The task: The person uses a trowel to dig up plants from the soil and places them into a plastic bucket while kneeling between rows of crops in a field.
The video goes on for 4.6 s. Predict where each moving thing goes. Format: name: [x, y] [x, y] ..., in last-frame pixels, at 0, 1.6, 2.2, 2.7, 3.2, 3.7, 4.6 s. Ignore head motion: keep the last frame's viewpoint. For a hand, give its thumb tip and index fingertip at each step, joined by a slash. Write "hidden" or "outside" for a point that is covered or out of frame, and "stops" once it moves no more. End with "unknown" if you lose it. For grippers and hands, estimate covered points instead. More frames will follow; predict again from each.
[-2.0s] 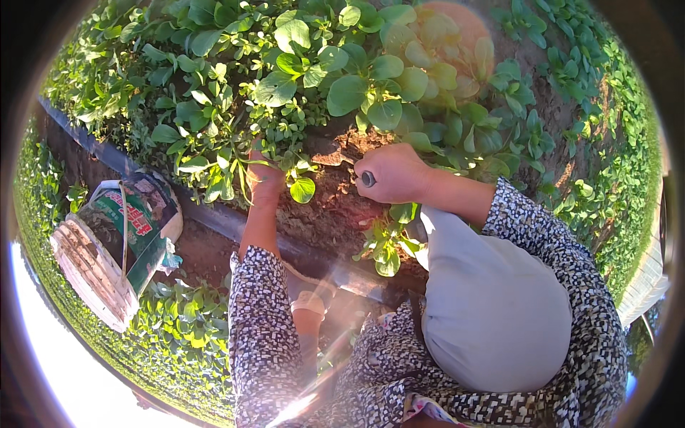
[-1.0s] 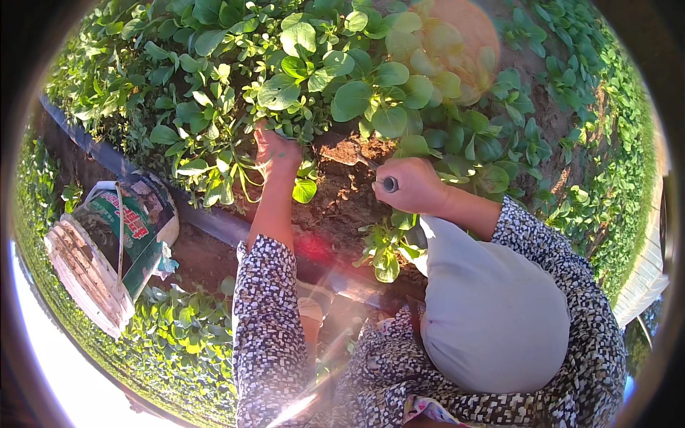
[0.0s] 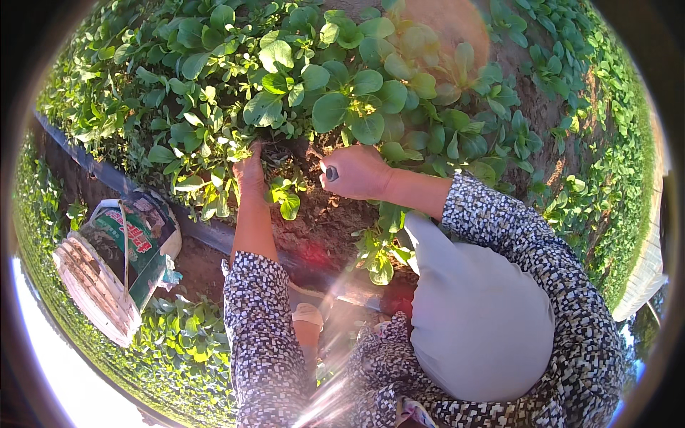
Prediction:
metal hand trowel: [315, 154] [312, 170] [319, 164] [328, 188] [363, 162] [372, 167] [383, 159]
bunch of small-leaved weeds: [252, 144] [66, 313] hidden hidden hidden hidden hidden
bunch of thin-leaved weeds: hidden hidden hidden hidden hidden [296, 121] [302, 106]
left hand: [269, 145]/[261, 150] [75, 313]/[68, 322] [247, 159]/[241, 149] [263, 139]/[258, 137] [303, 132]/[290, 116] [312, 120]/[301, 113] [306, 95]/[310, 91]
right hand: [328, 178]/[339, 177] [326, 193]/[335, 188] [337, 186]/[342, 182] [348, 208]/[361, 203] [379, 187]/[395, 186] [394, 187]/[409, 187] [383, 172]/[399, 174]

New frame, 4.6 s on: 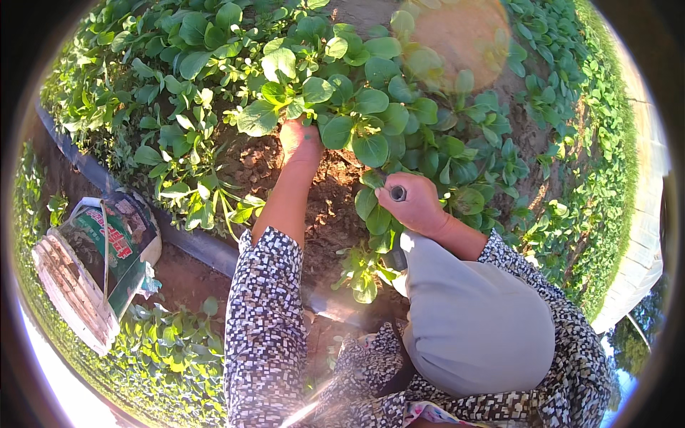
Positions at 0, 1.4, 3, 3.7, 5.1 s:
metal hand trowel: [379, 178] [351, 206] [439, 119] hidden hidden
bunch of thin-leaved weeds: [300, 116] [286, 205] hidden hidden hidden
left hand: [306, 105]/[310, 101] [301, 216]/[283, 204] unknown
right hand: [378, 191]/[392, 194] [381, 234]/[392, 229] [456, 147]/[465, 155] [520, 226]/[516, 219] unknown

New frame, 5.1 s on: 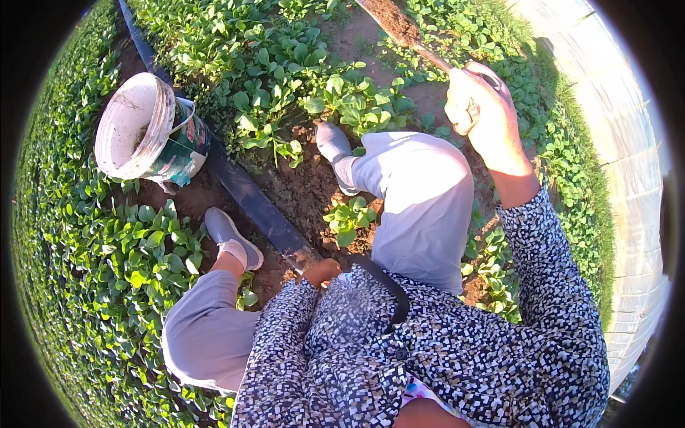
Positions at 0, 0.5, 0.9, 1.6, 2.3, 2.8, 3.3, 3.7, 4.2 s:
metal hand trowel: [412, 43] [307, 47] [323, 33] [419, 86] [427, 126] [410, 133] [399, 133] [403, 140] [394, 135]
left hand: [324, 267]/[322, 267] [282, 278]/[283, 281] [285, 265]/[287, 268] [307, 173]/[312, 177] [380, 142]/[383, 138] [375, 112]/[375, 102] [373, 126]/[371, 123] [371, 126]/[366, 126] [365, 132]/[359, 129]
right hand: [462, 68]/[469, 88] [331, 49]/[339, 55] [337, 38]/[348, 40] [426, 97]/[431, 106] [425, 139]/[428, 144] [413, 147]/[418, 154] [400, 142]/[405, 149] [409, 155]/[416, 161] [398, 147]/[401, 155]

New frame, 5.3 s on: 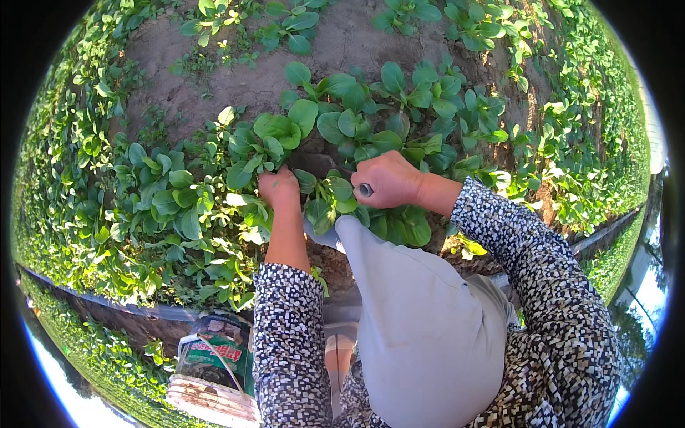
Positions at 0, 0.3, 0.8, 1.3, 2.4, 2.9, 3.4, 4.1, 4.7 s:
metal hand trowel: [334, 171] [337, 169] [323, 172] [317, 183] [305, 174] [292, 182] [288, 186] [282, 180] [299, 181]
bunch of leafy weeds: hidden hidden [251, 180] [250, 176] [220, 194] [238, 230] [237, 223] [230, 184] [229, 200]
left hand: [286, 162]/[272, 162] [274, 168]/[271, 164] [264, 175]/[261, 171] [265, 161]/[259, 161] [228, 194]/[234, 188] [232, 235]/[236, 225] [249, 228]/[238, 229] [245, 184]/[224, 186] [227, 192]/[228, 186]
right hand: [363, 191]/[371, 190] [362, 192]/[372, 192] [345, 190]/[355, 189] [323, 192]/[333, 190] [322, 185]/[329, 184] [324, 189]/[334, 184] [313, 195]/[320, 190] [296, 193]/[302, 192] [320, 204]/[327, 201]

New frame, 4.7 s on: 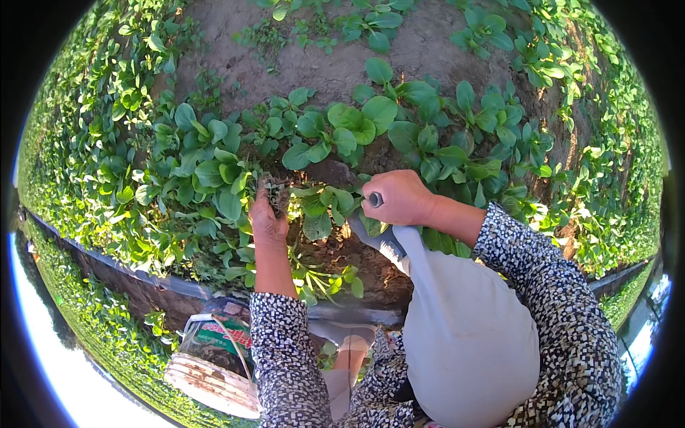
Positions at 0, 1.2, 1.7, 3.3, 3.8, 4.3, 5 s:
metal hand trowel: [351, 180] [343, 159] [334, 159] [335, 167] [346, 171] [329, 180] [349, 176]
bunch of leafy weeds: [268, 187] [285, 118] [280, 104] [276, 123] [266, 203] [266, 153] [271, 139]
left hand: [267, 179]/[267, 172] [305, 135]/[277, 129] [288, 115]/[264, 109] [293, 134]/[280, 130] [283, 194]/[267, 189] [278, 164]/[262, 163] [286, 154]/[277, 142]
right hand: [370, 206]/[377, 204] [353, 185]/[368, 185] [340, 177]/[350, 177] [346, 177]/[354, 176] [363, 195]/[375, 193] [341, 199]/[347, 196] [371, 203]/[380, 201]

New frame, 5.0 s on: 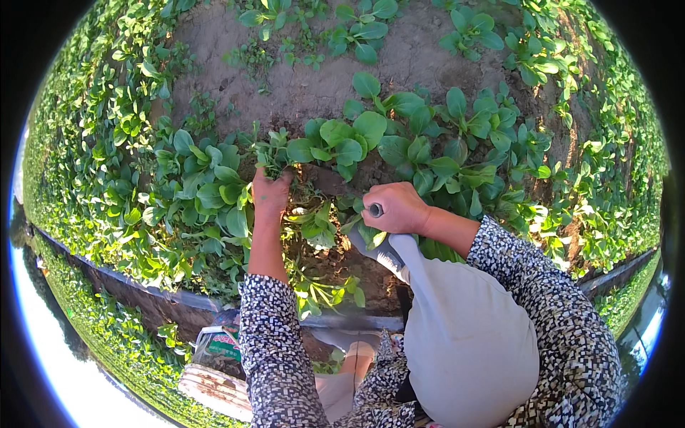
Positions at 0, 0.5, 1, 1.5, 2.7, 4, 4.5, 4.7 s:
metal hand trowel: [348, 189] [346, 186] [350, 185] [333, 207] [335, 218] [332, 215] [323, 228] [315, 229]
bunch of leafy weeds: [272, 155] [270, 174] [175, 417] hidden hidden hidden hidden hidden
left hand: [286, 169]/[278, 157] [266, 173]/[271, 165] [180, 417]/[175, 411] [224, 346]/[207, 337] [303, 234]/[300, 231] [292, 232]/[290, 229] [286, 230]/[267, 233] [279, 219]/[266, 228]
right hand: [370, 215]/[378, 213] [367, 212]/[381, 209] [367, 207]/[381, 203] [358, 227]/[364, 220] [352, 219]/[364, 214] [348, 227]/[357, 226] [344, 242]/[352, 235] [335, 245]/[342, 239]

